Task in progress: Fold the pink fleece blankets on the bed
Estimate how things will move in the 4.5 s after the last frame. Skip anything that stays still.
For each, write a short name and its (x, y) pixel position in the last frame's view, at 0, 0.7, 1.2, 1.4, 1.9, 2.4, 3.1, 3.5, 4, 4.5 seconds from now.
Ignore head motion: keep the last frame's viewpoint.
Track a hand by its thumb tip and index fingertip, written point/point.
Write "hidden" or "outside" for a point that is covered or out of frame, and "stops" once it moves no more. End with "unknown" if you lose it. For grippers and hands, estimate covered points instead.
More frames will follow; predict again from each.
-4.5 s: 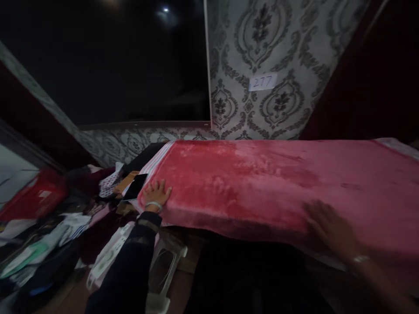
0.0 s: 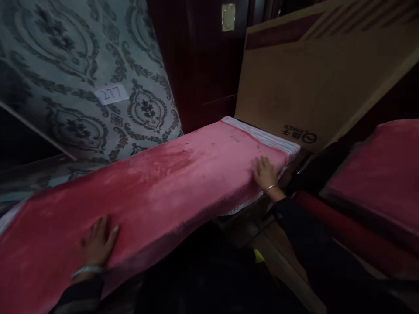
left hand: (112, 228)/(107, 219) (186, 220)/(182, 202) (144, 232)/(148, 216) (148, 232)/(144, 216) (88, 270)/(90, 251) (33, 289)/(16, 283) (62, 269)/(38, 272) (81, 269)/(66, 264) (58, 283)/(50, 272) (47, 283)/(40, 271)
right hand: (252, 169)/(255, 160) (254, 185)/(259, 172) (161, 215)/(159, 204) (154, 228)/(152, 213) (165, 230)/(159, 217) (169, 231)/(161, 223) (162, 231)/(159, 218) (162, 230)/(158, 218) (157, 228)/(153, 217) (104, 251)/(95, 243)

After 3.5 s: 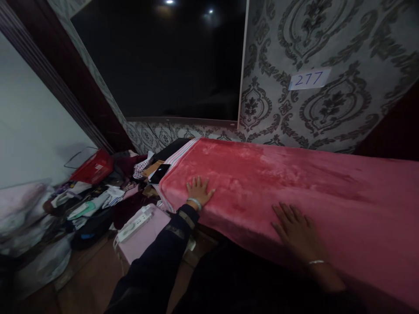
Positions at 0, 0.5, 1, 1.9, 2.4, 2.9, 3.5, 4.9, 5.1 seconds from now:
left hand: (213, 190)/(206, 179) (206, 187)/(203, 177) (198, 181)/(196, 172) (194, 180)/(194, 173) (198, 183)/(198, 174) (188, 184)/(180, 177) (231, 193)/(228, 180) (299, 227)/(296, 206) (231, 190)/(230, 178)
right hand: (275, 222)/(272, 207) (272, 215)/(268, 202) (226, 192)/(222, 181) (198, 213)/(191, 199) (224, 211)/(217, 199) (333, 242)/(326, 220) (302, 228)/(298, 211) (336, 227)/(318, 209) (339, 227)/(320, 211)

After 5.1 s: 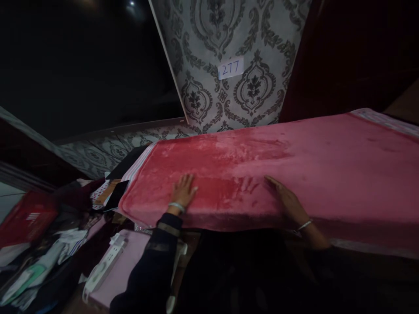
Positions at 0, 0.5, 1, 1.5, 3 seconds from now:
left hand: (196, 186)/(193, 175) (274, 214)/(271, 192) (229, 182)/(225, 169) (225, 188)/(222, 176) (191, 193)/(183, 182)
right hand: (276, 185)/(265, 177) (299, 181)/(282, 173) (251, 189)/(249, 176) (307, 192)/(309, 180) (241, 204)/(235, 192)

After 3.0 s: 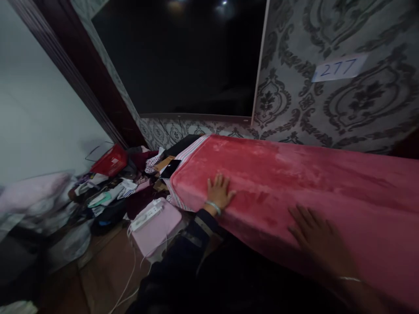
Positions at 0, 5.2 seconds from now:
pink fleece blanket: (298, 192) (312, 201)
left hand: (235, 191)/(228, 178) (176, 75)/(170, 84)
right hand: (294, 230)/(286, 213) (290, 197)/(297, 181)

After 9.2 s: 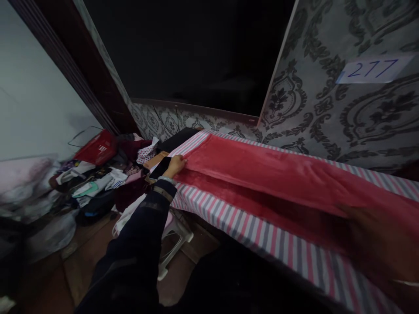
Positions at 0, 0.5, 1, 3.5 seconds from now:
pink fleece blanket: (321, 192) (334, 201) (360, 217) (395, 214)
left hand: (185, 162)/(185, 164) (182, 171)/(179, 173) unknown
right hand: (345, 222)/(328, 212) (333, 230)/(322, 222) (329, 241)/(325, 226) outside

